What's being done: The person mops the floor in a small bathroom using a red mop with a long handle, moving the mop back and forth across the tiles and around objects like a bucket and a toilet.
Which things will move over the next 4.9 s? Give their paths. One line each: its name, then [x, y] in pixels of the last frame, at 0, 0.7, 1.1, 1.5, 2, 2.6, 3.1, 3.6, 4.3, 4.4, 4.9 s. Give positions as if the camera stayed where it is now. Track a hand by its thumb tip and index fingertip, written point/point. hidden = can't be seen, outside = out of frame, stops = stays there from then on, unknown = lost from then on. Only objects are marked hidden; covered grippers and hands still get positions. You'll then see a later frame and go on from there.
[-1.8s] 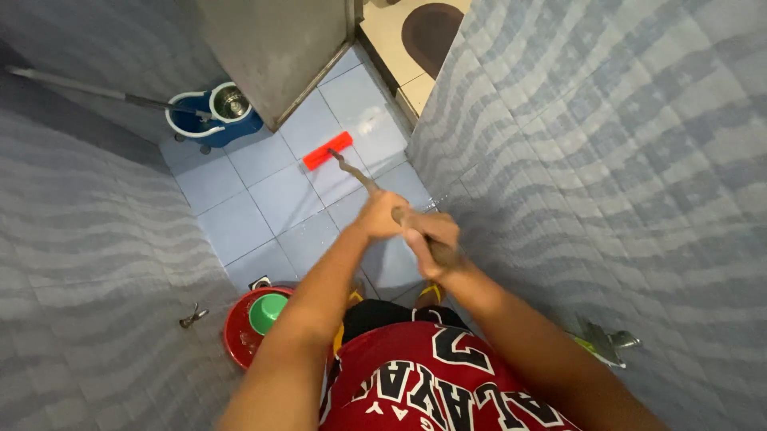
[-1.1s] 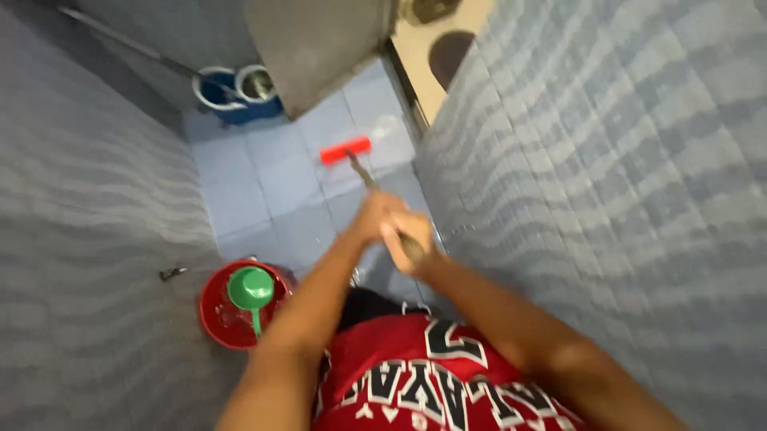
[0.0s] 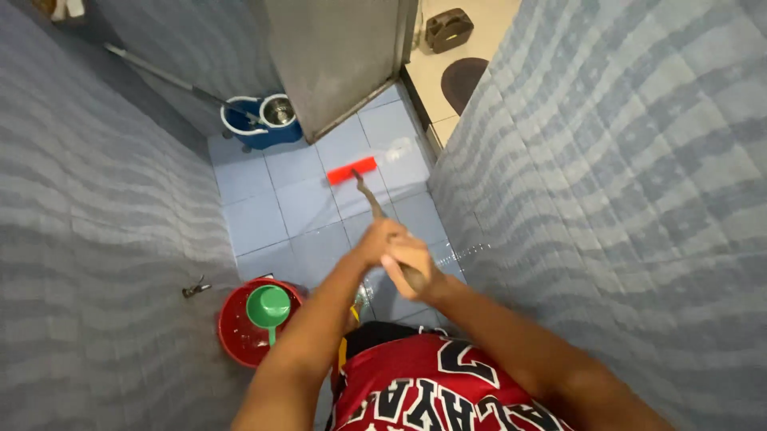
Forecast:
red floor mop with wooden handle: [372, 200] [385, 221] [375, 177] [371, 195] [386, 196] [381, 184] [393, 203] [383, 213] [376, 185] [372, 183] [385, 193]
left hand: [408, 246]/[400, 244] [434, 271]/[436, 264] [418, 236]/[409, 227] [425, 250]/[416, 248] [434, 254]/[429, 246] [428, 247]/[418, 243] [445, 254]/[435, 250] [440, 263]/[430, 260] [427, 239]/[415, 235] [418, 236]/[406, 232] [429, 246]/[423, 239]
right hand: [386, 257]/[395, 266] [426, 284]/[432, 293] [408, 250]/[420, 256] [423, 271]/[433, 284] [437, 258]/[442, 277] [431, 256]/[442, 275] [451, 254]/[459, 280] [451, 267]/[456, 292] [428, 239]/[435, 259] [420, 237]/[427, 258] [434, 248]/[440, 269]

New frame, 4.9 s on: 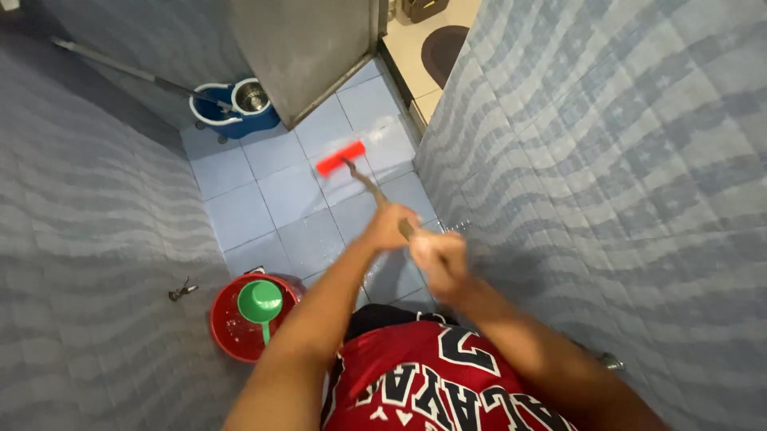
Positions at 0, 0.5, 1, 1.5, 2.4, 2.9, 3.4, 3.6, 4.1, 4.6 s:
red floor mop with wooden handle: [372, 188] [377, 206] [377, 213] [383, 222] [356, 183] [349, 177] [356, 186] [355, 190] [359, 181] [364, 176]
left hand: [420, 237]/[413, 231] [431, 254]/[419, 252] [434, 256]/[424, 256] [439, 266]/[424, 268] [408, 237]/[401, 231] [397, 232]/[389, 229] [411, 242]/[400, 237] [408, 246]/[401, 241] [411, 244]/[401, 239] [415, 238]/[410, 230]
right hand: [425, 244]/[432, 264] [442, 268]/[441, 281] [446, 268]/[451, 291] [446, 287]/[455, 310] [405, 245]/[416, 265] [388, 249]/[402, 264] [405, 254]/[416, 272] [405, 264]/[415, 278] [406, 253]/[419, 271] [413, 235]/[422, 258]

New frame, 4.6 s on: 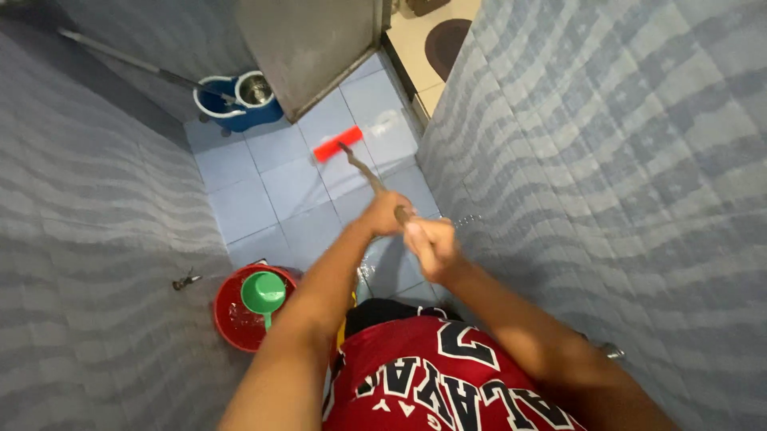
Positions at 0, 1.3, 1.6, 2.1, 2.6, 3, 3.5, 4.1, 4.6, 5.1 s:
red floor mop with wooden handle: [366, 171] [371, 188] [381, 199] [388, 209] [393, 218] [370, 187] [359, 171] [353, 177] [363, 184] [352, 212]
left hand: [417, 233]/[412, 225] [423, 243]/[414, 238] [435, 256]/[427, 252] [442, 266]/[433, 264] [439, 275]/[439, 269] [417, 244]/[413, 237] [408, 231]/[399, 225] [406, 243]/[396, 237] [415, 246]/[413, 237] [417, 274]/[410, 268]
right hand: [415, 229]/[424, 252] [423, 246]/[432, 268] [446, 264]/[451, 288] [458, 275]/[461, 300] [474, 281]/[477, 309] [425, 246]/[433, 268] [409, 236]/[417, 256] [402, 256]/[415, 269] [425, 249]/[429, 263] [427, 298]/[440, 313]

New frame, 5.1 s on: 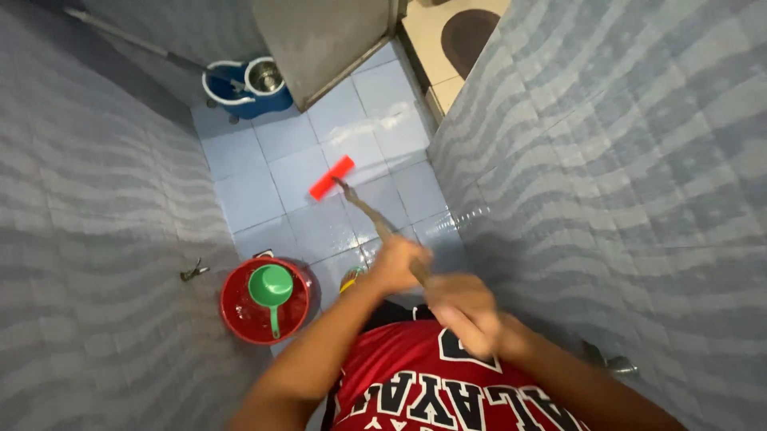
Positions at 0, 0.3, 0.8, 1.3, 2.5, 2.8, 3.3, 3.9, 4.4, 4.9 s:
red floor mop with wooden handle: [367, 210] [363, 204] [340, 197] [331, 196] [338, 187] [371, 243] [365, 237] [367, 238] [361, 222] [353, 215]
left hand: [430, 271]/[423, 265] [421, 268]/[414, 262] [392, 245]/[378, 256] [380, 254]/[373, 255] [376, 250]/[368, 250] [410, 308]/[400, 304] [407, 299]/[393, 304] [410, 307]/[398, 306] [394, 303]/[397, 295] [397, 278]/[387, 275]
right hand: [446, 305]/[458, 321] [426, 297]/[439, 312] [385, 292]/[394, 305] [369, 282]/[376, 297] [365, 283]/[380, 296] [419, 355]/[429, 374] [411, 342]/[423, 361] [418, 357]/[431, 375] [407, 330]/[415, 349] [400, 300]/[408, 316]

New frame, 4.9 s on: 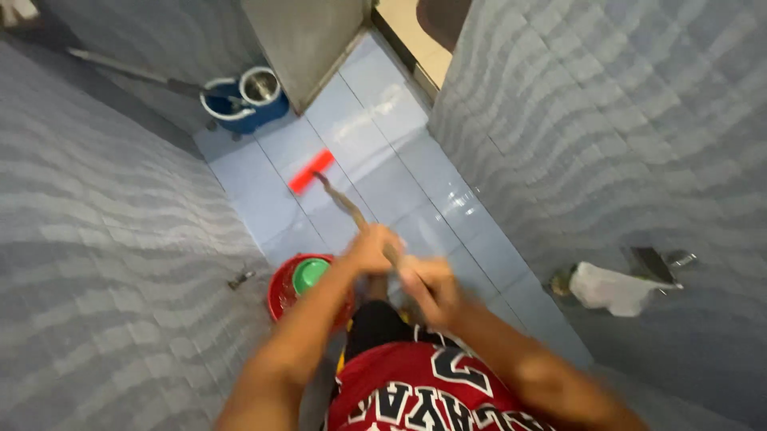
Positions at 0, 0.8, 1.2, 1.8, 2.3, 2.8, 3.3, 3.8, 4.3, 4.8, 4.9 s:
red floor mop with wooden handle: [346, 205] [371, 229] [342, 200] [341, 206] [331, 193] [329, 190] [348, 196] [358, 217] [368, 228] [352, 223] [354, 224]
left hand: [407, 256]/[397, 256] [432, 290]/[423, 288] [399, 256]/[391, 254] [395, 268]/[387, 263] [397, 252]/[385, 250] [385, 258]/[374, 253] [404, 247]/[395, 249] [415, 269]/[406, 270] [428, 282]/[415, 283] [414, 284]/[404, 282] [417, 279]/[403, 283]
right hand: [407, 277]/[419, 291] [457, 330]/[469, 353] [401, 279]/[415, 294] [397, 295]/[412, 309] [388, 275]/[403, 289] [377, 277]/[386, 289] [402, 275]/[415, 293] [424, 300]/[436, 322] [439, 324]/[452, 343] [425, 326]/[442, 338] [430, 332]/[441, 343]

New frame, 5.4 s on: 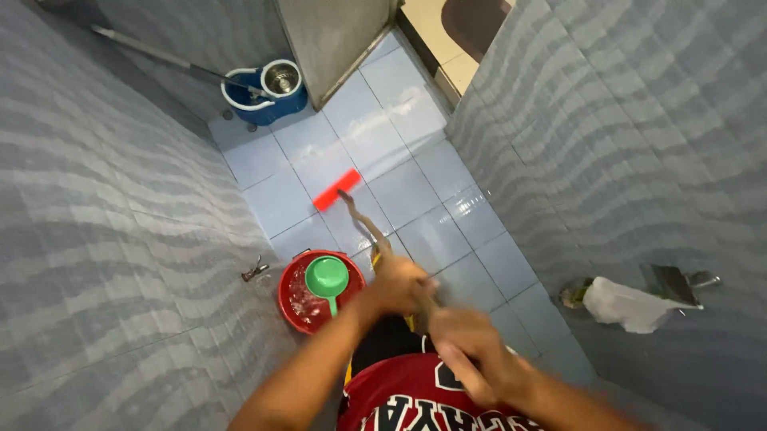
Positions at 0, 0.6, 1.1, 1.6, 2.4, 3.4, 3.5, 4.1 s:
red floor mop with wooden handle: [369, 225] [375, 237] [354, 208] [313, 209] [353, 226] [371, 212] [378, 218] [381, 232]
left hand: [427, 287]/[409, 289] [436, 303]/[423, 299] [405, 277]/[405, 270] [380, 270]/[370, 268] [407, 285]/[404, 279] [415, 288]/[415, 274] [428, 297]/[424, 285] [427, 294]/[424, 287]
right hand: [437, 340]/[450, 349] [460, 355]/[470, 375] [418, 314]/[432, 325] [375, 305]/[397, 311] [426, 322]/[437, 340] [444, 314]/[455, 332] [461, 333]/[472, 354] [456, 328]/[463, 348]

